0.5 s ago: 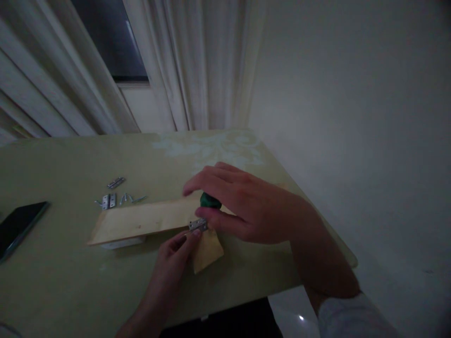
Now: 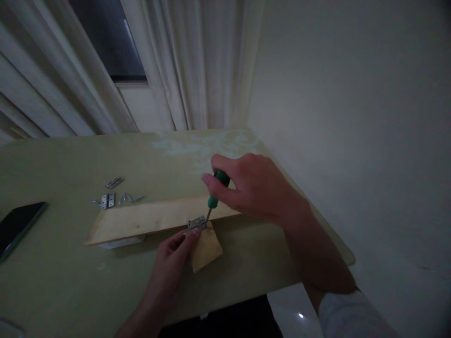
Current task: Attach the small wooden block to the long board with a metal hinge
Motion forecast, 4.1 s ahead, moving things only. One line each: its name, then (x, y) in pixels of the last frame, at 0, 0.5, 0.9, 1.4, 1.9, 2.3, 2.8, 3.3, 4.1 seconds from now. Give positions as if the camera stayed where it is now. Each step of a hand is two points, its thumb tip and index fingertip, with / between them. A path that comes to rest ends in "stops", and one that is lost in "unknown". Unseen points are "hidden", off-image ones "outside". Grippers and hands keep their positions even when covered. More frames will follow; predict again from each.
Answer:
green-handled screwdriver: (215, 195) (215, 193) (218, 192) (213, 195) (207, 196) (210, 199) (197, 208) (205, 201) (201, 207)
right hand: (203, 182)/(215, 183) (197, 180)/(211, 180) (200, 175)/(219, 178) (195, 181)/(207, 181) (189, 195)/(193, 189) (195, 186)/(201, 190) (192, 204)/(181, 197) (199, 199)/(189, 193) (192, 206)/(186, 198)

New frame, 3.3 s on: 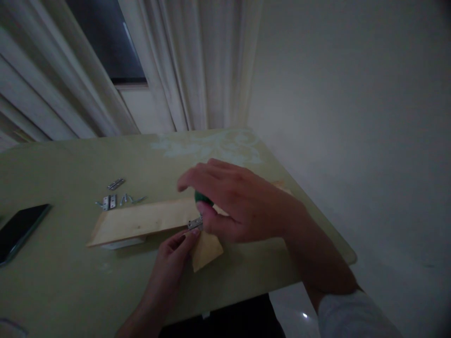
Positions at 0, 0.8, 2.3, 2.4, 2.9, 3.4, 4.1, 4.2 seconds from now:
green-handled screwdriver: (203, 200) (199, 207) (212, 195) (213, 194) (210, 199) (200, 200) (215, 196) (215, 196)
right hand: (196, 199)/(187, 192) (190, 206)/(184, 197) (194, 187)/(206, 185) (195, 175)/(207, 179) (190, 184)/(199, 185) (186, 202)/(188, 197) (194, 175)/(215, 180) (192, 175)/(213, 179)

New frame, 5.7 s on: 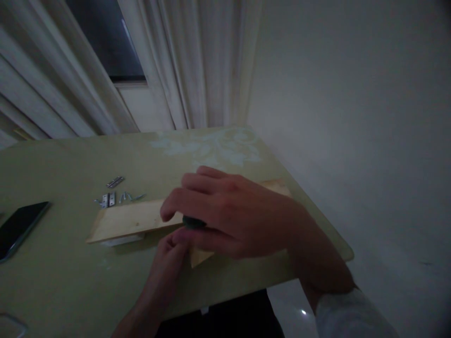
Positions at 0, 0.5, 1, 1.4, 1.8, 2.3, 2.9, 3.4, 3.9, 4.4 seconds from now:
green-handled screwdriver: (194, 222) (198, 222) (203, 202) (193, 215) (199, 207) (205, 199) (204, 195) (200, 186) (193, 195) (199, 196)
right hand: (179, 227)/(176, 213) (190, 220)/(182, 212) (194, 202)/(186, 195) (184, 212)/(172, 207) (190, 211)/(178, 206) (187, 205)/(185, 189) (180, 183)/(190, 178) (170, 206)/(178, 176) (188, 214)/(155, 177) (181, 180)/(185, 181)

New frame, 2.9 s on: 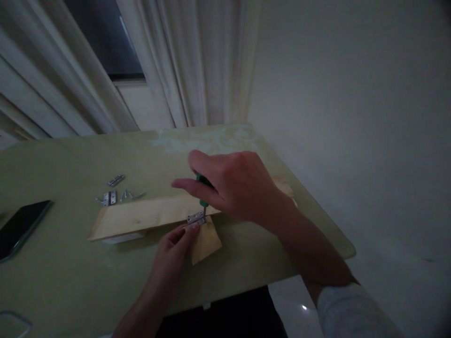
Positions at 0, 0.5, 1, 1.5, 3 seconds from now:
green-handled screwdriver: (204, 192) (199, 184) (192, 192) (199, 193) (205, 196)
right hand: (180, 180)/(190, 175) (170, 204)/(177, 173) (188, 211)/(154, 174) (180, 177)/(185, 179) (183, 178)/(195, 183)

